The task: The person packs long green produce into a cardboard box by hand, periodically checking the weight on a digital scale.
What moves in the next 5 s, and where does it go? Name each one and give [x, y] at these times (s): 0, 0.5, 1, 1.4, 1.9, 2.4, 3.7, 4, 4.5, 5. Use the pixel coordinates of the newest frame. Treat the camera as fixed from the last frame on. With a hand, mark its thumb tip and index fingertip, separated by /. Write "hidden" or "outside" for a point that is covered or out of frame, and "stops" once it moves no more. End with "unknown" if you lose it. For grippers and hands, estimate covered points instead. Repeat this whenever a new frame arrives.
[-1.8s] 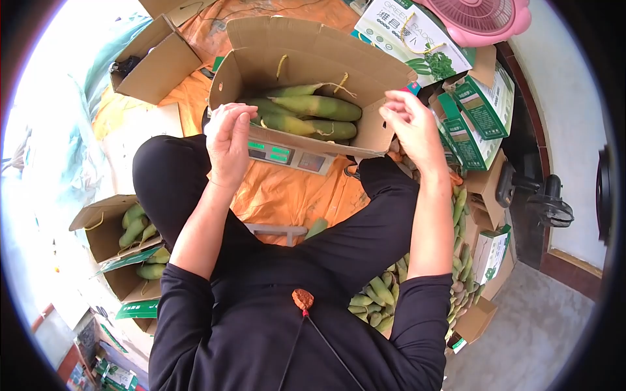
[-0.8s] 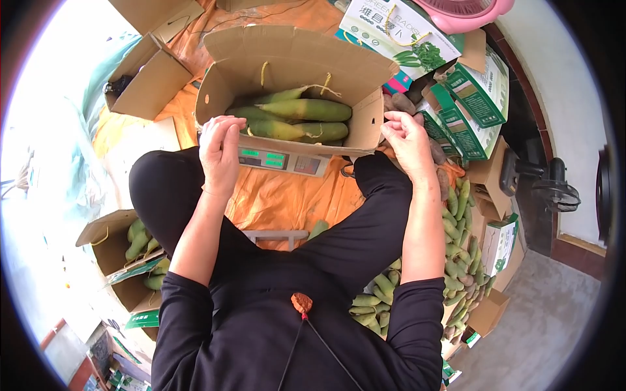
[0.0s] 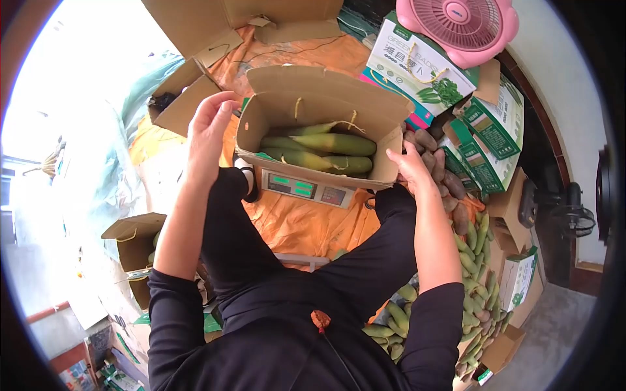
open cardboard box filled with green radishes: [323, 132] [315, 128] [298, 123] [267, 118] [166, 121] [141, 181] [145, 192] [148, 187] stops
green and white carton with yellow handles: hidden hidden hidden hidden hidden hidden [450, 337] [450, 337] [450, 337] [432, 267]
left hand: [228, 103]/[235, 94] [254, 124]/[247, 111] [252, 120]/[247, 113] [244, 116]/[245, 115] [161, 134]/[166, 134] [105, 191]/[106, 196] [192, 189]/[195, 175] [188, 200]/[190, 186] [249, 129]/[262, 110] [309, 169]/[325, 151]
right hand: [387, 150]/[394, 142] [385, 149]/[395, 139] [384, 147]/[393, 138] [388, 135]/[392, 132] [290, 101]/[305, 90] [173, 172]/[186, 157] [291, 159]/[294, 150] [293, 172]/[295, 162] [398, 166]/[412, 143] [435, 286]/[442, 287]

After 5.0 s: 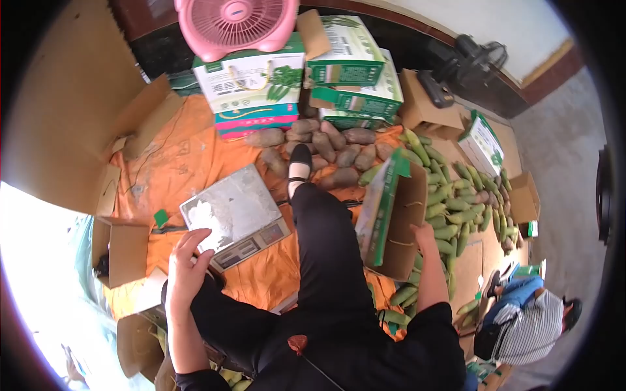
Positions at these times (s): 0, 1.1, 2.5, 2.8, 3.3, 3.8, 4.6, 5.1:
green and white carton with yellow handles: [393, 215] [230, 176] [208, 203] [202, 203] [204, 207] [211, 207] stops
long green radish: hidden hidden [343, 264] [350, 251] [362, 227] [376, 197] [216, 220] [237, 230]
left hand: [210, 254]/[208, 233] [255, 282]/[249, 254] [206, 249]/[205, 239] [205, 249]/[205, 242] [203, 247]/[206, 244] [202, 253]/[207, 247] stops
right hand: [410, 226]/[417, 221] [263, 202]/[265, 179] [335, 241]/[335, 237] [333, 242]/[331, 234] [345, 252]/[344, 247] [368, 203]/[372, 183] [208, 222]/[200, 217] [196, 218]/[185, 202]

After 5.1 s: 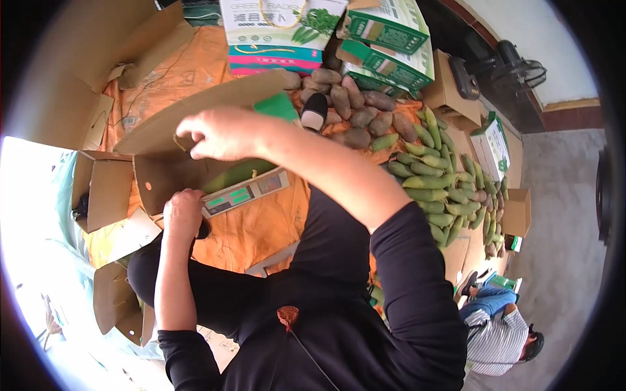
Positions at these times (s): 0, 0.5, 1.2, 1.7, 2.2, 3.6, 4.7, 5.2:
green and white carton with yellow handles: [210, 152] [221, 144] [222, 143] [224, 144] [225, 142] [208, 150] [226, 138] [215, 138]
thick green radish: hidden hidden [426, 225] [426, 225] [405, 203] [218, 154] [229, 151] [229, 151]
left hand: [196, 204]/[202, 198] [209, 207]/[204, 183] [215, 202]/[210, 176] [213, 205]/[208, 178] [215, 202]/[210, 177] [207, 203]/[210, 193] [219, 206]/[215, 179] [223, 206]/[215, 183]
right hand: [195, 157]/[183, 136] [347, 153]/[348, 141] [313, 197]/[313, 190] [371, 187]/[376, 178] [387, 217]/[404, 220] [235, 162]/[231, 133] [388, 199]/[398, 195] [382, 191]/[398, 179]

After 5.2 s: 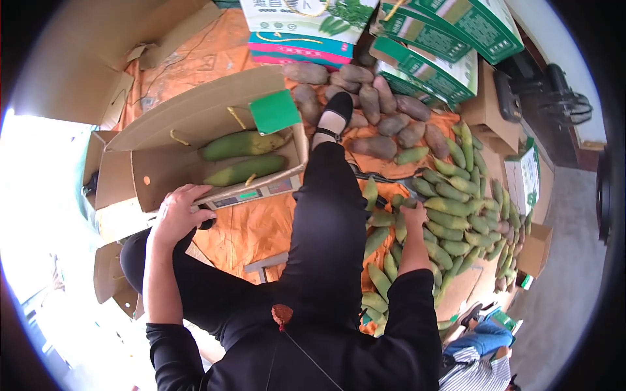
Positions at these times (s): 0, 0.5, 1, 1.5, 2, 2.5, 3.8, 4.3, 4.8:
green and white carton with yellow handles: [210, 142] [210, 146] [204, 151] [199, 153] [210, 153] [213, 147] [199, 152] [197, 154] [209, 154]
tapered green radish: [403, 215] [407, 210] [435, 177] [239, 120] [210, 170] stops
short green radish: [381, 217] hidden hidden hidden hidden [382, 214] [411, 163] [286, 132] [272, 162]
left hand: [212, 217]/[208, 190] [200, 215]/[198, 196] [191, 217]/[190, 200] [189, 218]/[192, 201] [195, 221]/[197, 201] [200, 218]/[202, 194] [191, 217]/[193, 198] stops
right hand: [399, 210]/[419, 199] [392, 220]/[409, 210] [444, 199]/[467, 177] [178, 177]/[171, 128] [260, 127]/[257, 101] [370, 214]/[377, 204] [410, 179]/[430, 160] [269, 176]/[278, 117] [358, 157]/[360, 145]

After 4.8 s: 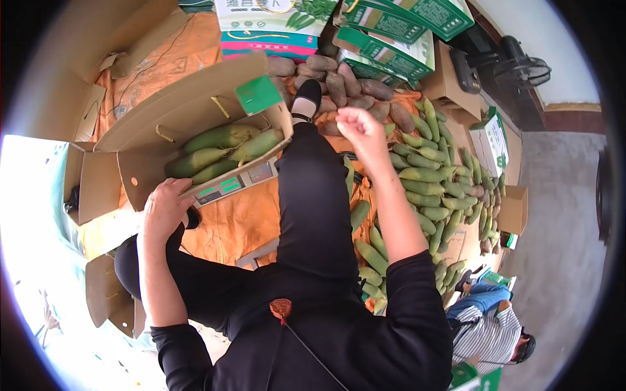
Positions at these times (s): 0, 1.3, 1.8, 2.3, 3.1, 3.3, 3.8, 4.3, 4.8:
green radish with pale tip: [349, 178] hidden [351, 152] [306, 83] [203, 137] stops
green radish: [359, 215] [359, 215] [359, 215] [359, 215] [359, 215] [359, 215] [355, 215] [364, 209] [371, 178]
right hand: [339, 123]/[339, 114] [334, 190]/[347, 183] [342, 170]/[351, 160] [278, 117]/[288, 65] [328, 130]/[330, 120] [336, 170]/[338, 163] [351, 218]/[353, 214] [350, 226]/[347, 222] [364, 187]/[372, 179]

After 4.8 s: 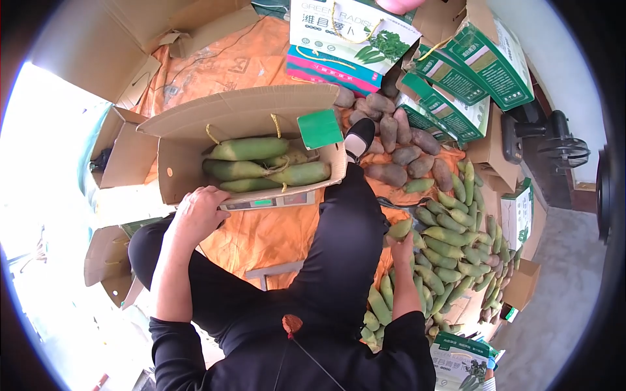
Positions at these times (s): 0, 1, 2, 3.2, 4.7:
green radish: [399, 231] [241, 177] [247, 185] stops
long green radish: hidden hidden [390, 295] [394, 237] [275, 164]
right hand: [390, 238]/[400, 231] [255, 193]/[263, 177] [372, 272]/[378, 268] [419, 237]/[422, 235] [400, 205]/[400, 199]

